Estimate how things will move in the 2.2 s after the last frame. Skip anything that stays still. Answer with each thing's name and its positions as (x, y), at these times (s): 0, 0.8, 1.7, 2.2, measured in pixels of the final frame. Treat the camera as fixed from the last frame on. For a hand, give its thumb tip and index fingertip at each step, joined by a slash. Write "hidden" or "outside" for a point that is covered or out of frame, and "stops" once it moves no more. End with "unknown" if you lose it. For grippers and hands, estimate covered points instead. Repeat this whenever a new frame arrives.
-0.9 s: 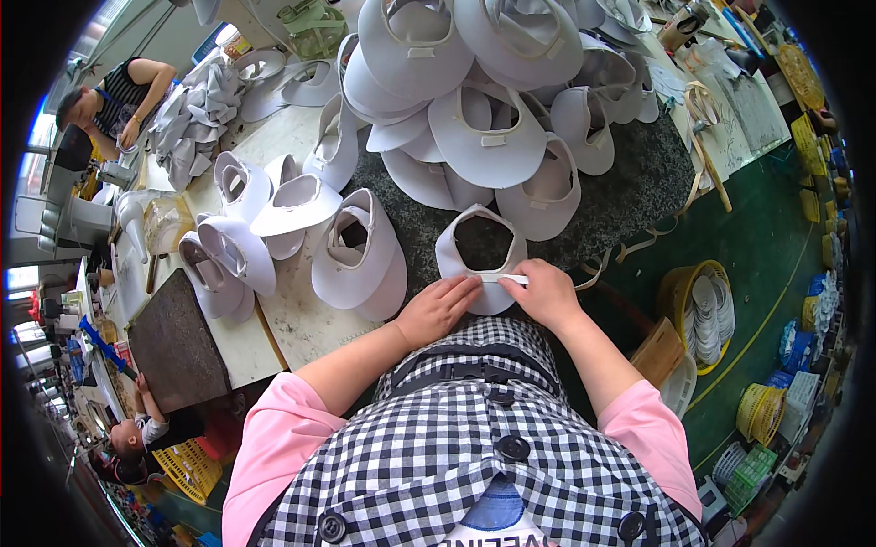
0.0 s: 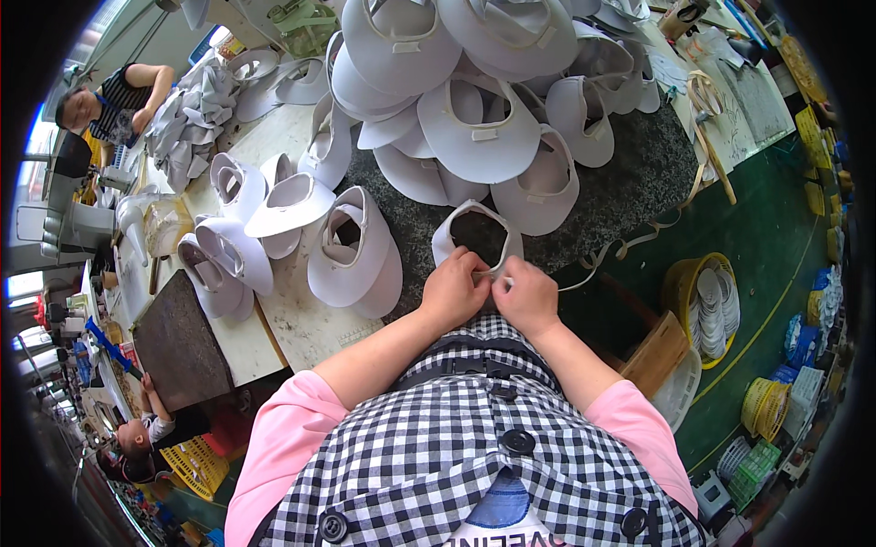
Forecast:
white sun visor: (476, 246) (239, 79) (317, 129) (317, 129)
white sun visor: (290, 205) (290, 205) (309, 212) (412, 228)
long white strap: (591, 272) (612, 269) (609, 266) (591, 261)
left hand: (487, 280)/(481, 271) (260, 113)/(254, 115) (308, 224)/(294, 215) (434, 282)/(408, 264)
right hand: (500, 277)/(509, 276) (545, 265)/(554, 269) (537, 258)/(547, 259) (531, 259)/(540, 264)

